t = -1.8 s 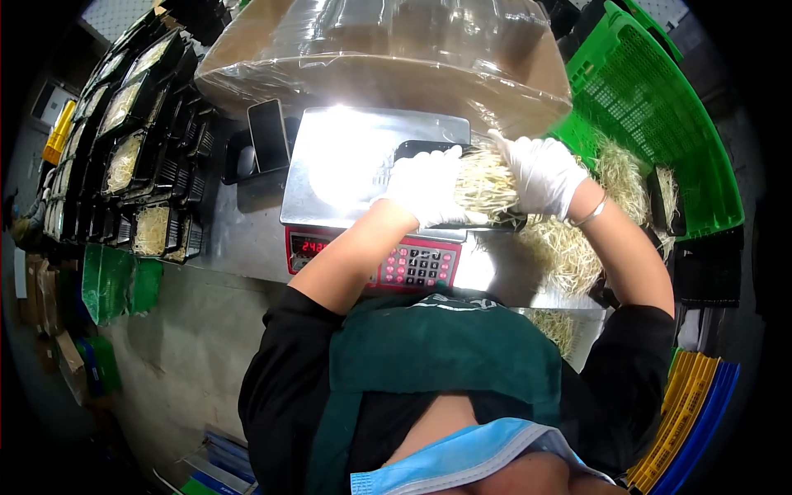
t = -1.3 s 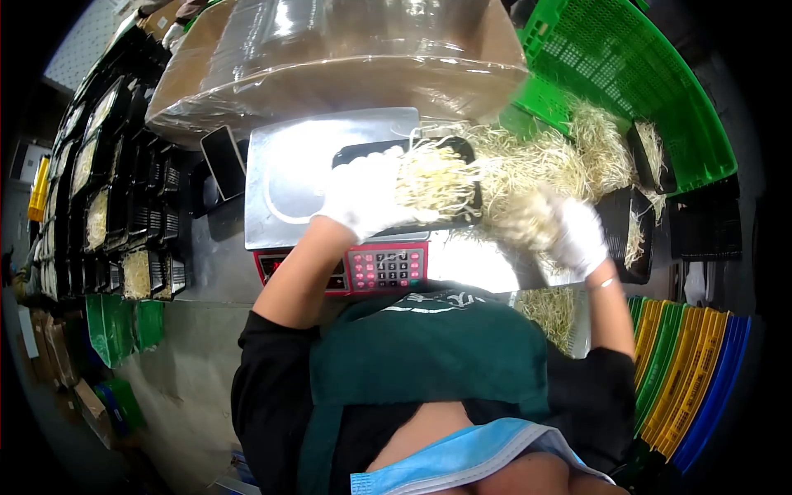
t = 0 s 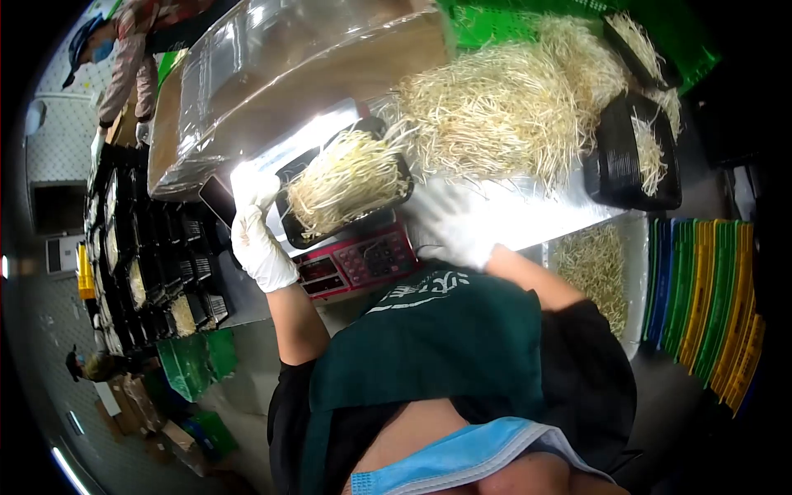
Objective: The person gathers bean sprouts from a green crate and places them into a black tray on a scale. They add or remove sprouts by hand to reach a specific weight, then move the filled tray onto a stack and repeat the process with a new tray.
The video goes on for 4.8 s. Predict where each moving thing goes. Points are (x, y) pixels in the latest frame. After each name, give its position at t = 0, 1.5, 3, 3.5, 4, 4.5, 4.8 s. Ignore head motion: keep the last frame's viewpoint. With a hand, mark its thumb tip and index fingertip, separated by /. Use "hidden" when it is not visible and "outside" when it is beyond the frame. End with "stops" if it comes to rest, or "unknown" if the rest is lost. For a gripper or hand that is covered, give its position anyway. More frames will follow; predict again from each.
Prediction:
bunch of bean sprouts: hidden (343, 162) (335, 182) (349, 167) (363, 166) (352, 176) (315, 201)
left hand: (251, 205)/(252, 183) (370, 194)/(326, 143) (343, 215)/(294, 150) (372, 198)/(315, 127) (378, 201)/(319, 127) (360, 208)/(327, 130) (261, 206)/(234, 177)
right hand: (425, 240)/(417, 191) (347, 130)/(334, 94) (486, 116)/(457, 51) (390, 151)/(319, 107) (403, 135)/(350, 100) (497, 172)/(477, 120) (460, 180)/(468, 93)

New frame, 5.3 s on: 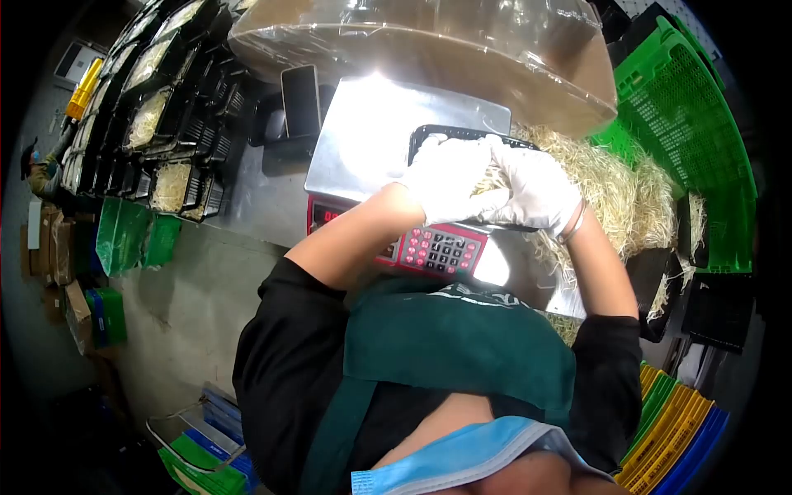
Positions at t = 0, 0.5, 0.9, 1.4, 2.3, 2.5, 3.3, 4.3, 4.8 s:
black plastic tray: (476, 177) (384, 186) (422, 183) (354, 179) (449, 164) (450, 161) (450, 165) (437, 160) (171, 194)
clear plastic lid: hidden hidden hidden hidden outside outside (450, 163) (437, 157) (169, 192)
bunch of bean sprouts: (490, 181) (406, 173) (447, 167) (374, 163) (463, 158) (465, 157) (450, 168) (437, 162) (168, 197)
left hand: (501, 198)/(489, 166) (399, 216)/(382, 138) (439, 208)/(424, 135) (380, 195)/(351, 135) (460, 191)/(455, 123) (461, 190)/(452, 114) (400, 114)/(400, 102) (431, 204)/(443, 221) (164, 217)/(165, 204)
right hand: (478, 211)/(485, 149) (494, 164)/(492, 133) (507, 39)/(515, 33) (476, 78)/(465, 52) (361, 24)/(364, 8) outside (506, 129)/(500, 126) (485, 102)/(500, 99) (613, 183)/(627, 163)

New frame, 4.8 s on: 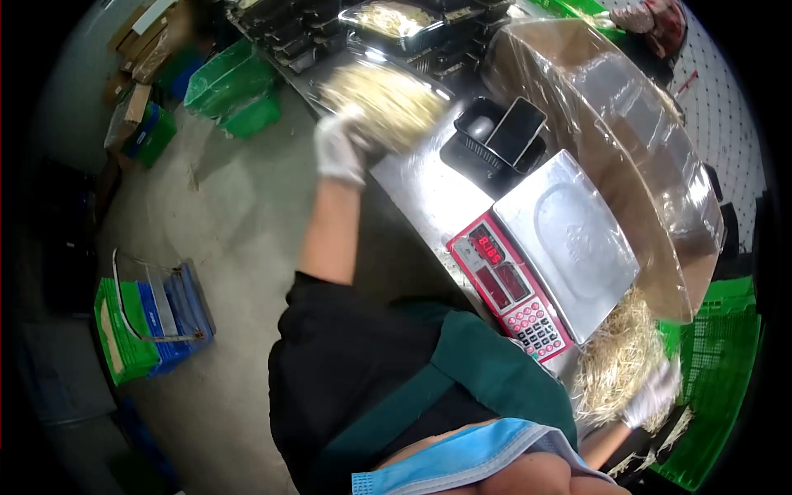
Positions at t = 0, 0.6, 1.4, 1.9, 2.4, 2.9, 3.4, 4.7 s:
black plastic tray: (384, 101) (361, 82) stops
black plastic tray: (624, 456) (620, 457) (643, 349) (622, 355) (607, 306) (606, 298) stops
clear plastic lid: (384, 98) (358, 72) stops
bunch of bean sprouts: hidden hidden (604, 359) (634, 355) (607, 305) (606, 301) stops
bunch of bean sprouts: (384, 101) (358, 72) stops
left hand: (360, 112)/(369, 103) (483, 173)/(436, 128) (628, 327)/(645, 283) (622, 318)/(620, 313) (582, 260)/(585, 254) (579, 251)/(574, 231) (583, 409)/(624, 387) (572, 379)/(619, 355)
right hand: (667, 366)/(679, 359) (625, 450)/(619, 457) (591, 383)/(637, 357) (631, 376)/(657, 347) (623, 412)/(651, 392) (630, 383)/(636, 370) (641, 369)/(665, 347) (582, 393)/(623, 372)

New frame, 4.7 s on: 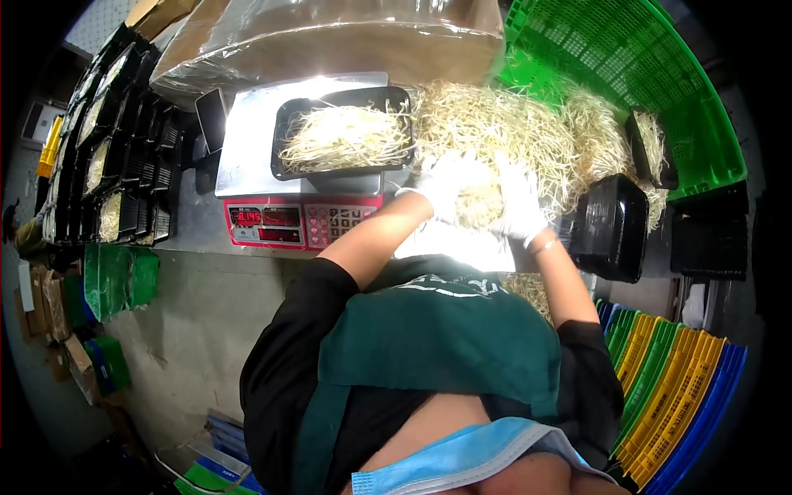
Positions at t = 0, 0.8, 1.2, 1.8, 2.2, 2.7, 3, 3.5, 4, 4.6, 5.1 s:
black plastic tray: (343, 134) (343, 134) (343, 134) (345, 133) (343, 132) (340, 133) (340, 133) (340, 133) (346, 135) (355, 145) (355, 145)
bunch of bean sprouts: (345, 136) (345, 136) (345, 136) (358, 139) (362, 138) hidden hidden hidden hidden hidden hidden
bunch of bean sprouts: (480, 198) (482, 184) (457, 187) (467, 168) (486, 140) (315, 140) (358, 127) (371, 125) (363, 128) (337, 131) (302, 151)
left hand: (455, 216)/(474, 149) (445, 188)/(454, 158) (447, 218)/(446, 216) (353, 142)/(363, 105) (360, 143)/(372, 100) (282, 97)/(280, 85) (367, 158)/(330, 76) (369, 164)/(340, 90) (365, 165)/(353, 115) (325, 171)/(305, 104) (296, 117)/(284, 91)
right hand: (478, 217)/(497, 156) (498, 188)/(510, 142) (452, 214)/(491, 150) (455, 207)/(493, 134) (482, 172)/(507, 105) (342, 151)/(323, 94) (376, 151)/(363, 85) (418, 115)/(410, 86) (517, 228)/(558, 202) (457, 157)/(468, 123) (316, 156)/(296, 106)

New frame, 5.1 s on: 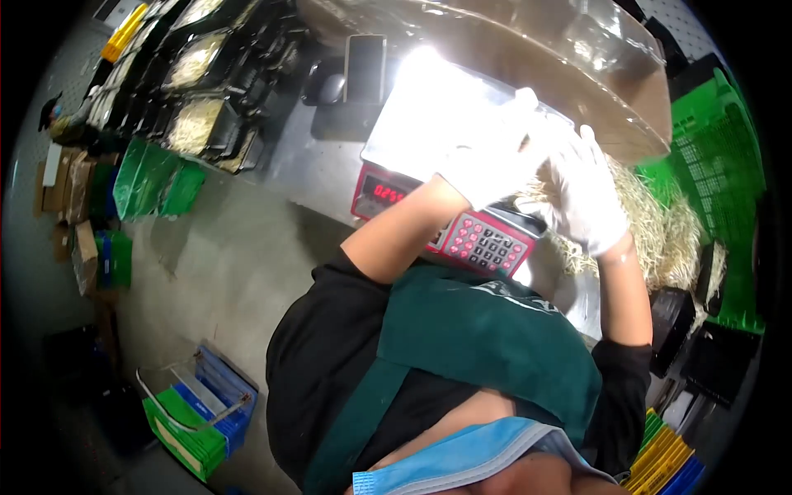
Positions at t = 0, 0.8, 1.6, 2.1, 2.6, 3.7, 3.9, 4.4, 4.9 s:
black plastic tray: (515, 176) (515, 176) (515, 176) (515, 176) (515, 176) (534, 184) (535, 178) stops
clear plastic lid: hidden hidden hidden hidden hidden (554, 61) (582, 60) (640, 50) (593, 66)
clear plastic lid: hidden hidden hidden hidden hidden hidden hidden (643, 51) (597, 67)
bunch of bean sprouts: (532, 186) (562, 187) (537, 180) (560, 189) (550, 180) (557, 182) (557, 179) (535, 178) (535, 178)
left hand: (528, 141)/(521, 105) (558, 218)/(551, 132) (509, 117)/(517, 89) (558, 212)/(566, 146) (531, 189)/(519, 101) (558, 221)/(560, 145) (559, 219)/(561, 143) (528, 227)/(514, 115) (463, 127)/(449, 68)
right hand: (535, 193)/(543, 137) (589, 205)/(587, 179) (671, 269)/(680, 243) (606, 211)/(604, 186) (685, 338)/(689, 330) (566, 61)/(577, 70) (586, 43)/(593, 50) (628, 32)/(637, 49) (576, 103)/(588, 102)

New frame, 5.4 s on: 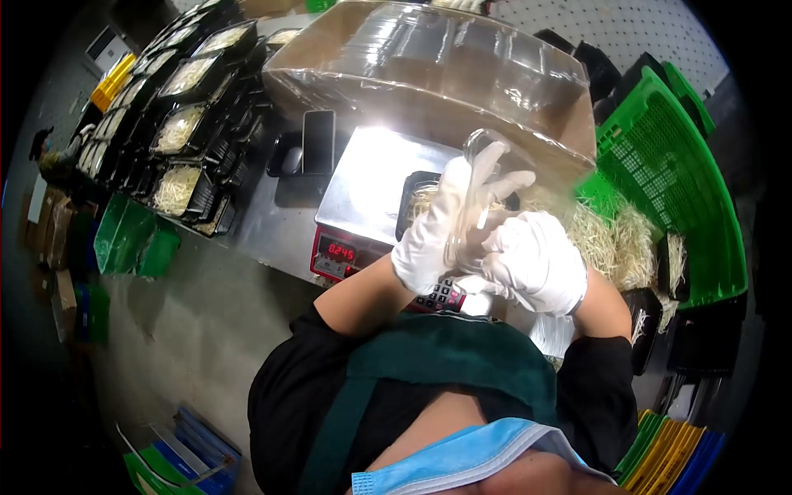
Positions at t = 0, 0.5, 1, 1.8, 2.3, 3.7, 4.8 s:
black plastic tray: (455, 212) (455, 212) (455, 212) (458, 220) (456, 221) (429, 199) (154, 193)
black plastic tray: (641, 329) (641, 329) (641, 329) (641, 329) (641, 329) hidden (618, 327)
clear plastic lid: (486, 202) (385, 145) (436, 200) (458, 216) (456, 218) (423, 195) (152, 190)
clear plastic lid: (499, 198) (601, 97) hidden hidden hidden hidden hidden
bunch of bean sprouts: (455, 215) (455, 215) (455, 215) (458, 220) (456, 222) (418, 203) (153, 192)
left hand: (448, 171)/(499, 147) (331, 177)/(335, 136) (395, 186)/(404, 141) (427, 174)/(422, 171) (418, 176)/(413, 157) (452, 243)/(461, 252) (165, 214)/(169, 208)
right hand: (486, 276)/(490, 268) (591, 139)/(604, 145) (533, 154)/(524, 117) (504, 188)/(500, 190) (500, 189)/(496, 196) (391, 152)/(416, 131) (641, 324)/(649, 318)

